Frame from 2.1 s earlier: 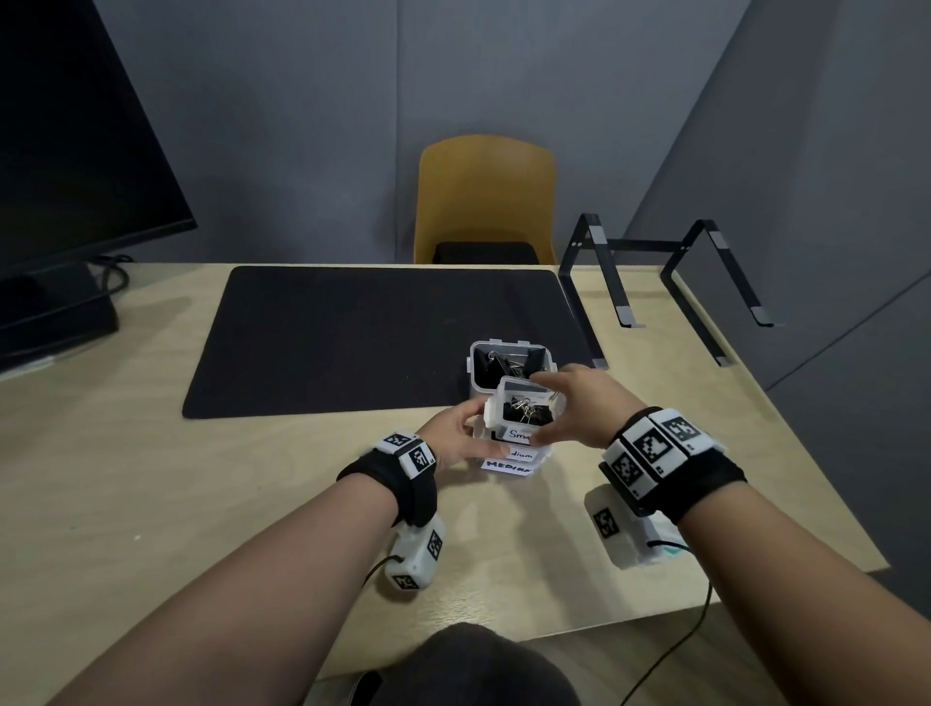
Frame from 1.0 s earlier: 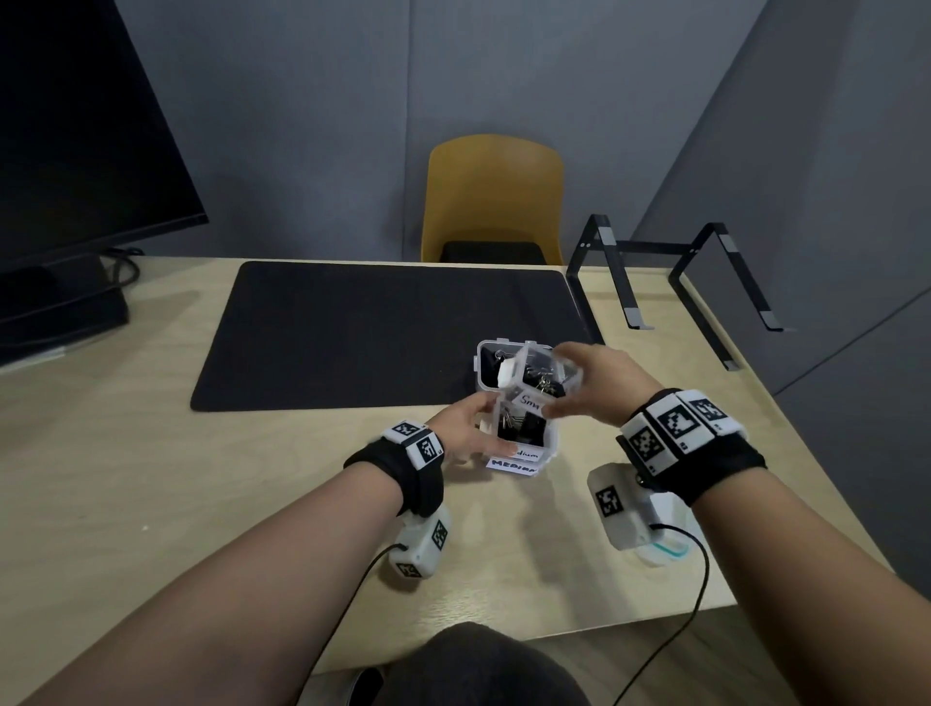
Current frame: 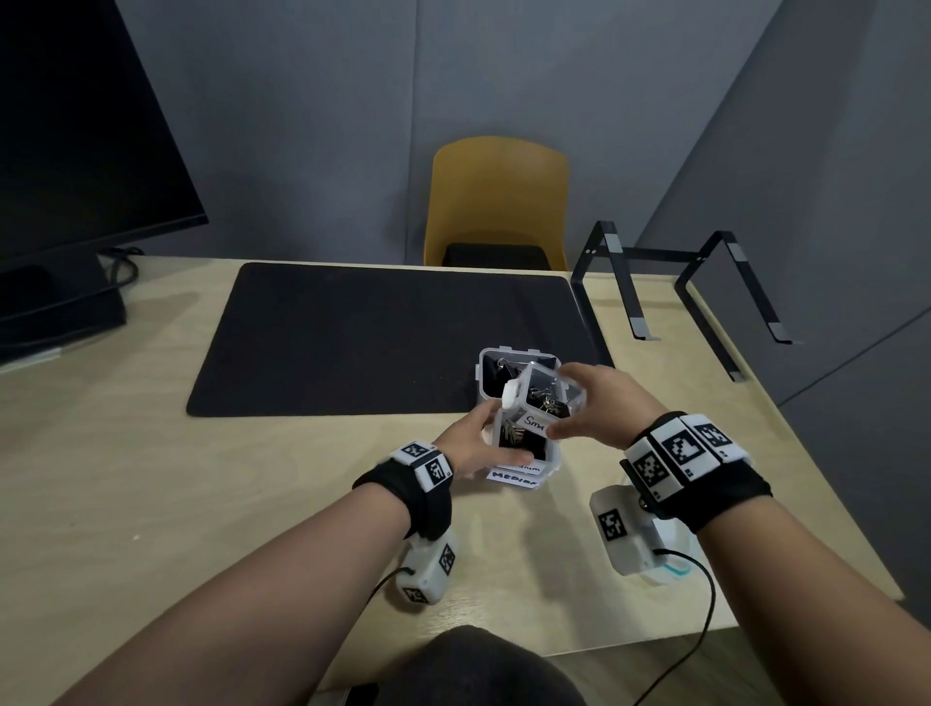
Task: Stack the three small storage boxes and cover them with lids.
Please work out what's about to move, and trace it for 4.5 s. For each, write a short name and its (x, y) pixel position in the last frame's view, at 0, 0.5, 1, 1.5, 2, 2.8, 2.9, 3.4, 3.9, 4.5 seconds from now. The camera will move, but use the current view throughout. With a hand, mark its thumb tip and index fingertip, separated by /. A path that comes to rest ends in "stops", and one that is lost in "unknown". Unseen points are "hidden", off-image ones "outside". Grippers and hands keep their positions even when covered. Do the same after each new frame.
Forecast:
clear box of binder clips labelled Small: (540, 403) (525, 423) (525, 427) (528, 427) (530, 429) (532, 428) (532, 429) (539, 432) stops
left hand: (533, 456)/(514, 408) (519, 470)/(517, 424) (515, 474)/(517, 434) (538, 470)/(523, 431) (486, 446)/(504, 405) (505, 392)/(503, 392) (516, 401)/(504, 373) (548, 449)/(542, 392) stops
right hand: (546, 432)/(557, 368) (533, 452)/(534, 384) (533, 457)/(536, 401) (533, 458)/(535, 386) (533, 457)/(537, 386) (533, 454)/(534, 385) (531, 456)/(537, 384) (538, 493)/(536, 436) (577, 463)/(561, 433) (582, 426)/(574, 422)

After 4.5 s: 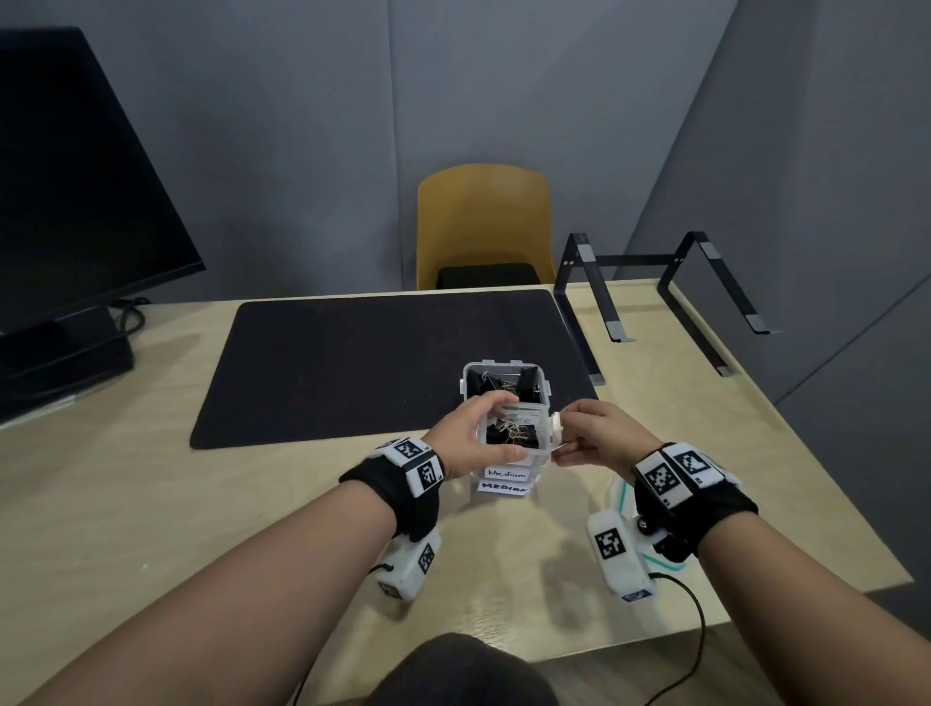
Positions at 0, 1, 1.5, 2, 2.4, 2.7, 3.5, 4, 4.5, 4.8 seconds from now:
small clear plastic lid: hidden hidden hidden (596, 394) (538, 389) (536, 414) (511, 424) stops
left hand: (523, 450)/(517, 399) (515, 465)/(507, 416) (512, 466)/(505, 421) (512, 467)/(505, 423) (513, 466)/(507, 420) (514, 469)/(510, 417) (515, 469)/(506, 412) (486, 422)/(481, 402) (500, 424)/(482, 406) (501, 421)/(475, 404)
right hand: (559, 429)/(552, 425) (630, 506)/(668, 488) (651, 501)/(647, 482) (599, 391)/(588, 351) (558, 406)/(566, 396) (555, 420)/(569, 413) (510, 429)/(508, 391) (509, 430)/(507, 393) (509, 433)/(554, 398) (522, 426)/(559, 450)

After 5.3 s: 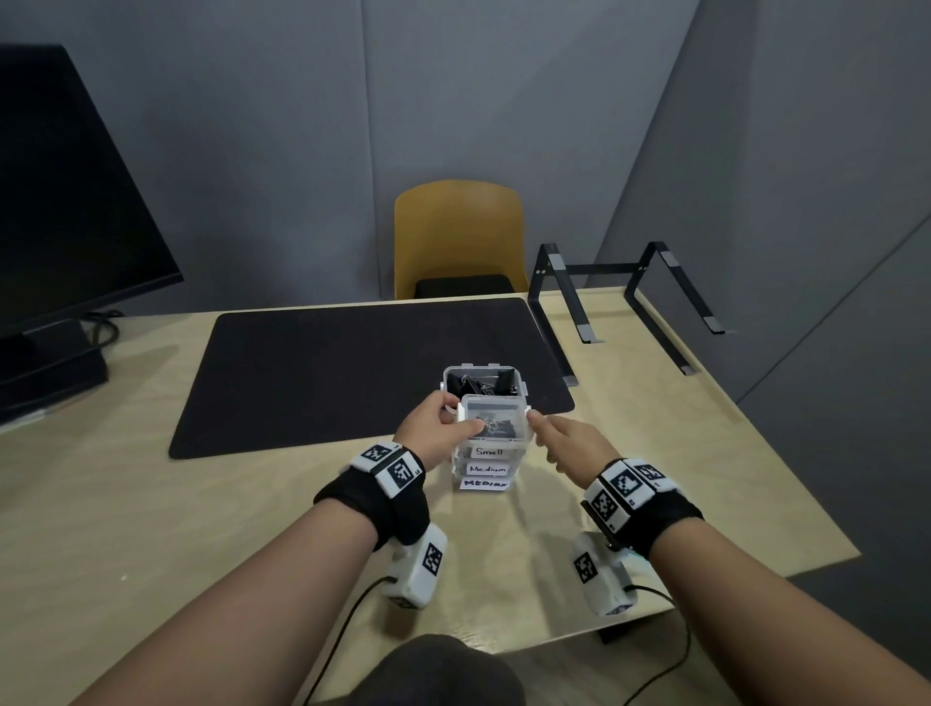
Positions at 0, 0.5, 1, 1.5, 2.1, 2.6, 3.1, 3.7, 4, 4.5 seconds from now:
teal-rimmed lid with green sticker: (618, 510) (618, 510) (613, 494) (577, 396) (506, 334) (485, 346) (486, 359) (484, 373) stops
left hand: (482, 419)/(465, 406) (485, 422)/(476, 395) (480, 419)/(480, 408) (448, 388)/(455, 402) (484, 398)/(445, 360) (452, 381)/(445, 367) (460, 370)/(460, 374) (469, 383)/(460, 376) stops
right hand: (530, 410)/(537, 446) (597, 512)/(649, 486) (622, 482)/(641, 447) (581, 385)/(587, 384) (507, 355)/(523, 353) (492, 397)/(500, 369) (495, 390)/(481, 369) (496, 396)/(506, 358) (499, 396)/(520, 387) (500, 392)/(513, 407)

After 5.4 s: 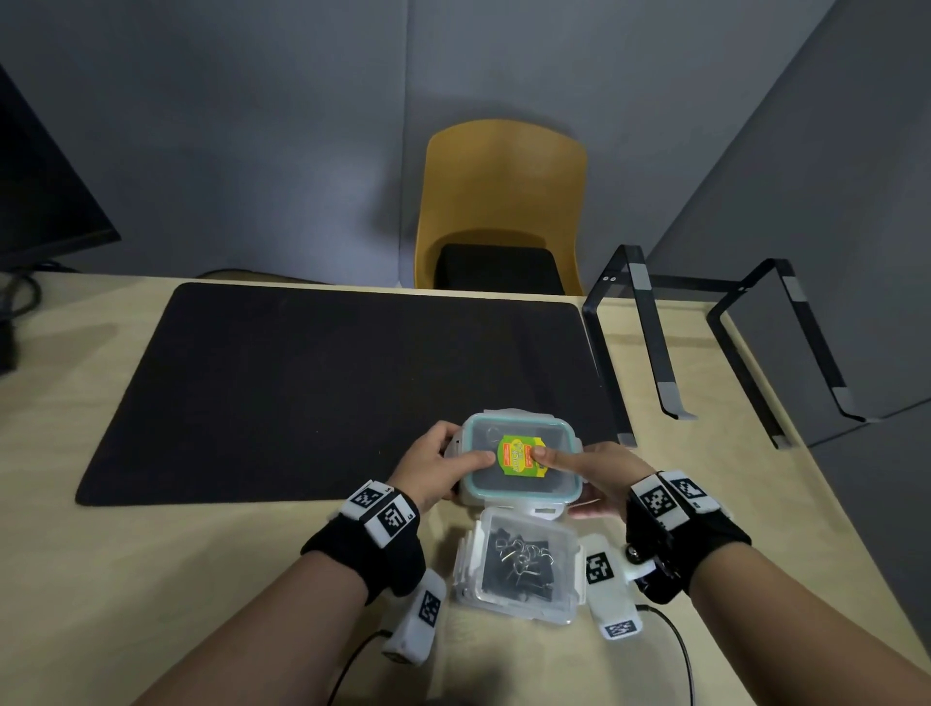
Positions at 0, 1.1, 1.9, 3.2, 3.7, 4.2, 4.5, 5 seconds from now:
left hand: (493, 453)/(477, 442) (514, 453)/(472, 440) (508, 455)/(469, 444) (507, 453)/(469, 444) (507, 455)/(470, 445) (507, 457)/(471, 442) (506, 456)/(461, 433) (495, 458)/(474, 455)
right hand: (529, 456)/(552, 472) (551, 463)/(586, 470) (550, 463)/(580, 468) (520, 511)/(536, 406) (513, 515)/(532, 412) (513, 504)/(522, 408) (514, 506)/(516, 416) (509, 506)/(514, 406)

